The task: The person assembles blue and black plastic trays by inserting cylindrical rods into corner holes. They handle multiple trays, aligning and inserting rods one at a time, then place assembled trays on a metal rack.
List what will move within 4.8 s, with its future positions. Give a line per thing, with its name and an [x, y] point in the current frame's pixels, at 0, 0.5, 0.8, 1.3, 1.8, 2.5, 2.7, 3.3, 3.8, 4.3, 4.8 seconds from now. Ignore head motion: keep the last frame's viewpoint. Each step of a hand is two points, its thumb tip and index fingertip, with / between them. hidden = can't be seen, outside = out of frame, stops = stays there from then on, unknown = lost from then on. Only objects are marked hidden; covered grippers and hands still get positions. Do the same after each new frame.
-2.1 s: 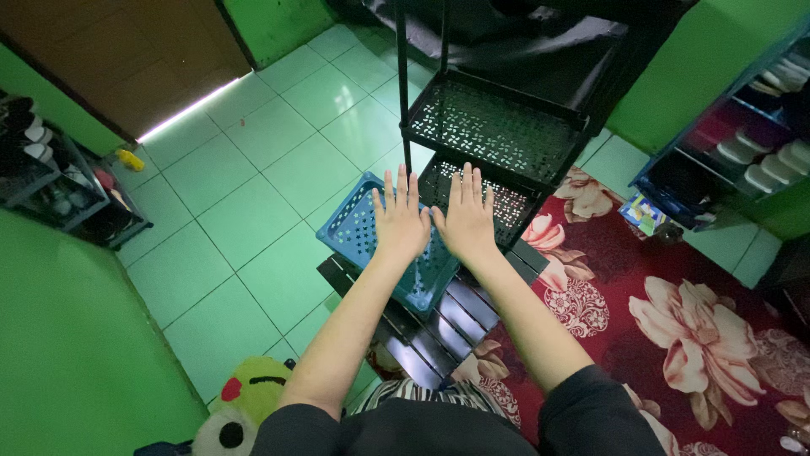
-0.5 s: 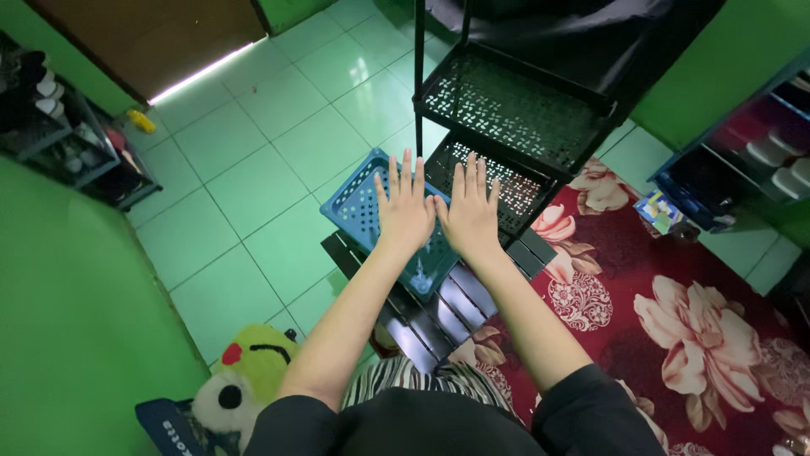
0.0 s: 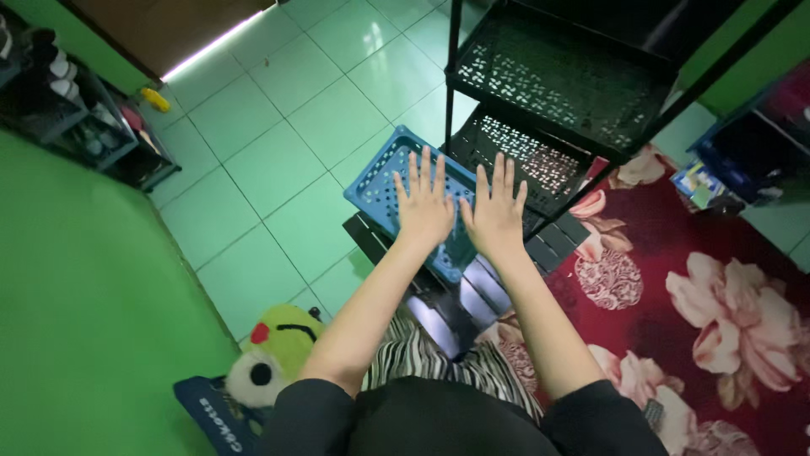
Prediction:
blue star-perforated tray with capped corners: [421, 203] [421, 203] [421, 203] [421, 203] [442, 192] [445, 200] [446, 203] [445, 201] [446, 202] [442, 193] [446, 199]
left hand: [450, 196]/[437, 156] [413, 198]/[407, 156] [362, 185]/[362, 169] [382, 207]/[373, 189] [383, 195]/[380, 191] [380, 196]/[381, 191] [382, 197]/[383, 193] [379, 200]/[380, 201] [375, 211]/[364, 184] [414, 255]/[413, 225] [429, 255]/[432, 244]
right hand: [460, 202]/[482, 167] [424, 207]/[448, 179] [413, 210]/[434, 184] [386, 210]/[401, 192] [383, 217]/[392, 206] [386, 218]/[386, 209] [385, 218]/[384, 210] [384, 217]/[384, 210] [384, 214]/[385, 204] [466, 307]/[481, 305] [459, 278]/[476, 276]

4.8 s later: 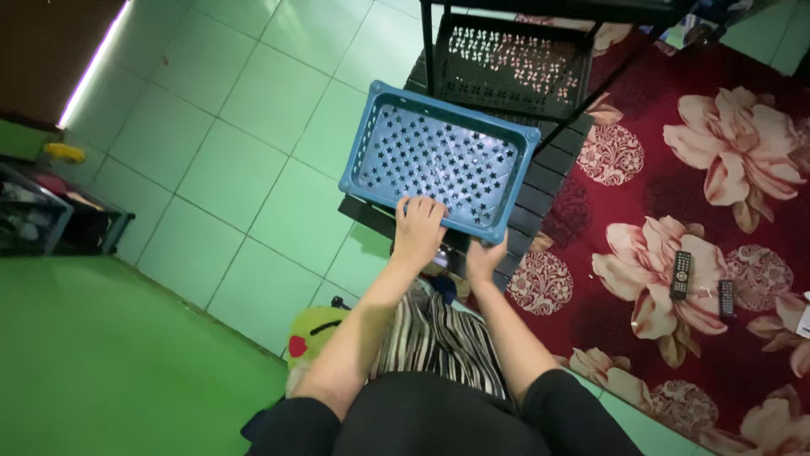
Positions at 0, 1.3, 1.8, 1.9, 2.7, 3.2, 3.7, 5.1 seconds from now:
left hand: [445, 225]/[444, 214] [440, 224]/[447, 216] [438, 221]/[444, 213] [438, 221]/[444, 214] [438, 220]/[444, 213] [439, 219]/[444, 213] [440, 223]/[444, 216] [366, 180]/[361, 176]
right hand: [475, 228]/[490, 219] [478, 232]/[481, 228] [480, 230]/[493, 213] [481, 225]/[486, 217] [479, 224]/[485, 225] [482, 226]/[483, 224] [485, 226]/[486, 223] [519, 182]/[524, 176]

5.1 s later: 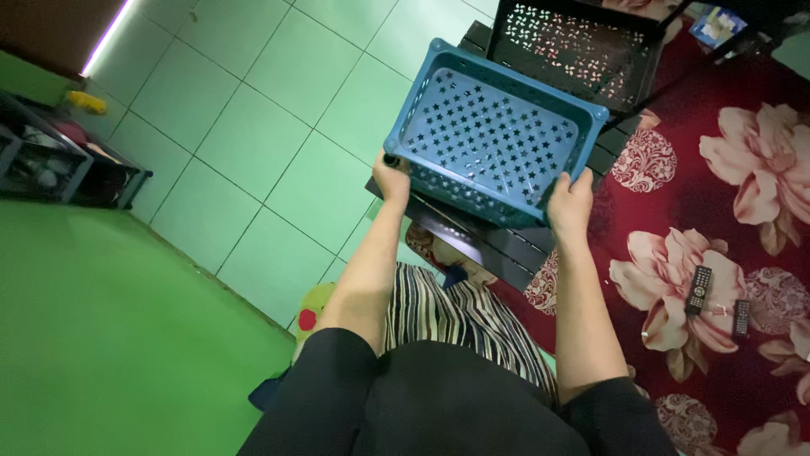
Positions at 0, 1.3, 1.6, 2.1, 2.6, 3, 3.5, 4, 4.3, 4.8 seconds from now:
blue star-perforated tray with capped corners: [495, 134] [451, 122] [398, 114] [414, 129] [414, 123] [423, 130] [463, 201] [461, 197] [446, 199] [430, 212]
blue plastic rod: hidden hidden hidden [544, 157] [554, 163] [634, 136] [578, 98] [562, 95] [559, 111] [588, 134]
left hand: [403, 154]/[399, 149] [412, 165]/[387, 152] [363, 145]/[358, 133] [372, 161]/[379, 152] [367, 154]/[386, 145] [373, 162]/[385, 159] [403, 196]/[413, 197] [404, 207]/[418, 182] [395, 203]/[408, 189] [389, 202]/[405, 202]
right hand: [565, 172]/[570, 167] [511, 194]/[532, 182] [519, 186]/[552, 155] [518, 145]/[519, 144] [520, 160]/[528, 148] [586, 125]/[601, 117] [542, 94]/[554, 75] [522, 99]/[530, 100] [520, 111]/[524, 110] [549, 142]/[543, 141]

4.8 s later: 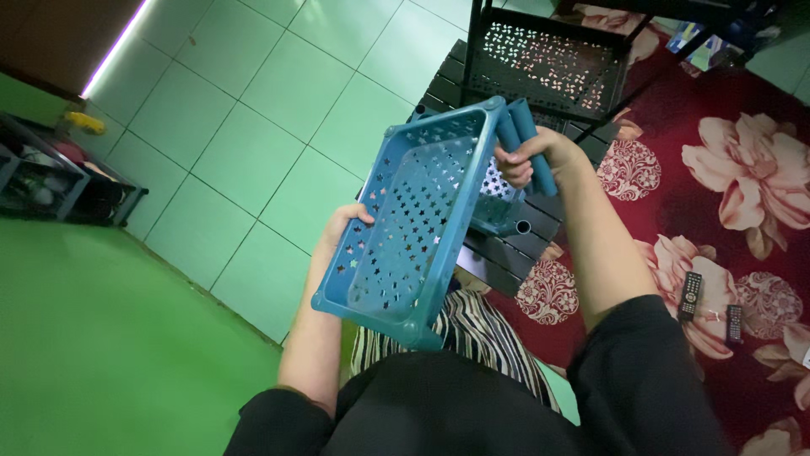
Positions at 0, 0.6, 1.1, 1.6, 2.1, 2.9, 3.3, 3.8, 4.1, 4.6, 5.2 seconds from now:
blue star-perforated tray with capped corners: [408, 225] [410, 215] [406, 165] [422, 164] [378, 149] [408, 164] [443, 155] [465, 184] [556, 214] [585, 246] [551, 243]
blue plastic rod: [533, 147] [508, 120] [555, 114] [434, 167] [643, 216] stops
blue plastic rod: [506, 130] [494, 117] [529, 128] [405, 179] [629, 211] stops
left hand: [367, 217]/[384, 216] [369, 213]/[385, 211] [361, 194]/[371, 186] [378, 182]/[387, 171] [330, 166]/[351, 161] [353, 191]/[383, 182] [408, 185]/[410, 175] [412, 196]/[430, 196] [458, 201]/[473, 191] [468, 244]/[471, 208] [452, 244]/[472, 210]
right hand: [512, 156]/[508, 155] [480, 135]/[489, 117] [530, 108]/[534, 60] [418, 166]/[424, 126] [433, 119]/[442, 87] [550, 224]/[550, 213] [520, 251]/[536, 222] [567, 224]/[564, 213] [642, 291]/[638, 276] [599, 307]/[600, 301] [559, 285]/[557, 282]

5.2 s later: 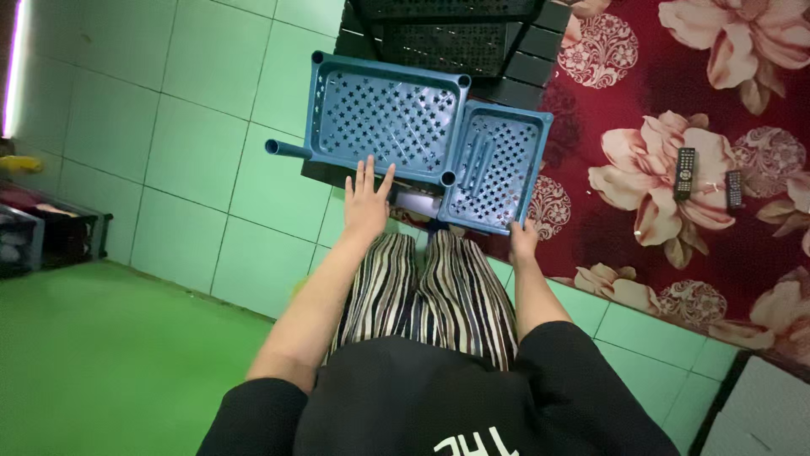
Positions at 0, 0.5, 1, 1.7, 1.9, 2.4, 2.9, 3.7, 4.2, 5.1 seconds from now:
blue star-perforated tray with capped corners: [496, 168] [487, 170] [475, 171] stops
blue plastic rod: [447, 179] [447, 179] [431, 181] [449, 155] [471, 177] [471, 194] hidden hidden hidden hidden
blue plastic rod: [287, 149] [287, 149] [287, 149] [287, 149] [287, 149] [287, 149] [287, 149] [297, 161] [285, 150] [521, 191]
left hand: [385, 204]/[392, 163] [377, 207]/[384, 166] [395, 204]/[401, 164] [389, 210]/[401, 170] [389, 211]/[401, 170] [385, 214]/[401, 173] [368, 203]/[350, 180] [304, 140]/[308, 158] [298, 136]/[294, 155] [392, 206]/[378, 166]
right hand: [511, 212]/[509, 209] [488, 218]/[491, 203] [415, 199]/[435, 169] [428, 154]/[436, 153] [474, 138]/[493, 124] [459, 166]/[473, 160] [419, 173]/[440, 140] [389, 200]/[394, 176] [397, 207]/[398, 181] [500, 199]/[508, 197]

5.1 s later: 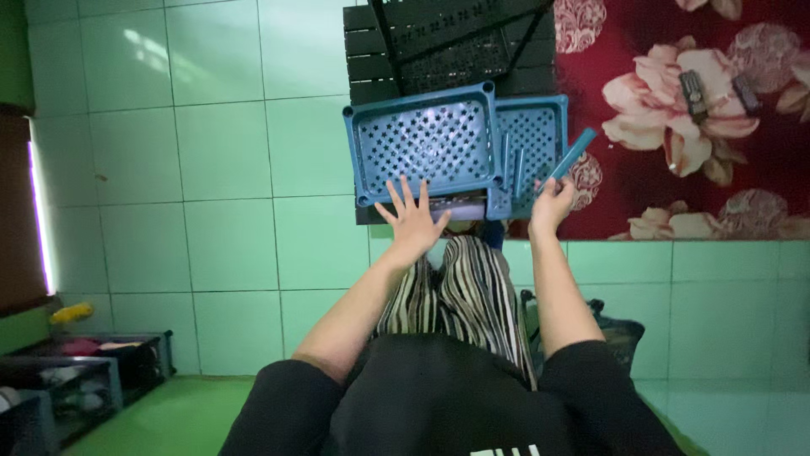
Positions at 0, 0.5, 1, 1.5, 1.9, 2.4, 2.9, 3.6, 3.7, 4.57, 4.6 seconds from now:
blue star-perforated tray with open corner holes: [423, 144] [423, 144] [423, 144] [423, 144] [423, 144] [423, 144] [423, 144] [423, 144] [423, 144] [389, 123] [390, 123]
blue plastic rod: [570, 158] [540, 171] [521, 172] hidden hidden hidden hidden hidden hidden hidden hidden
left hand: [449, 216]/[421, 182] [459, 208]/[422, 179] [454, 208]/[420, 182] [375, 216]/[352, 217] [353, 190]/[333, 185] [345, 185]/[342, 181] [358, 194]/[340, 184] [367, 205]/[356, 194] [365, 203]/[358, 192] [339, 159]/[333, 156] [339, 159]/[333, 155]
right hand: [552, 173]/[558, 169] [515, 172]/[534, 169] [508, 172]/[526, 163] [417, 207]/[408, 187] [416, 196]/[403, 185] [420, 198]/[406, 185] [421, 198]/[408, 185] [416, 207]/[413, 193] [413, 202]/[411, 189] [374, 179]/[390, 173] [374, 178]/[390, 171]

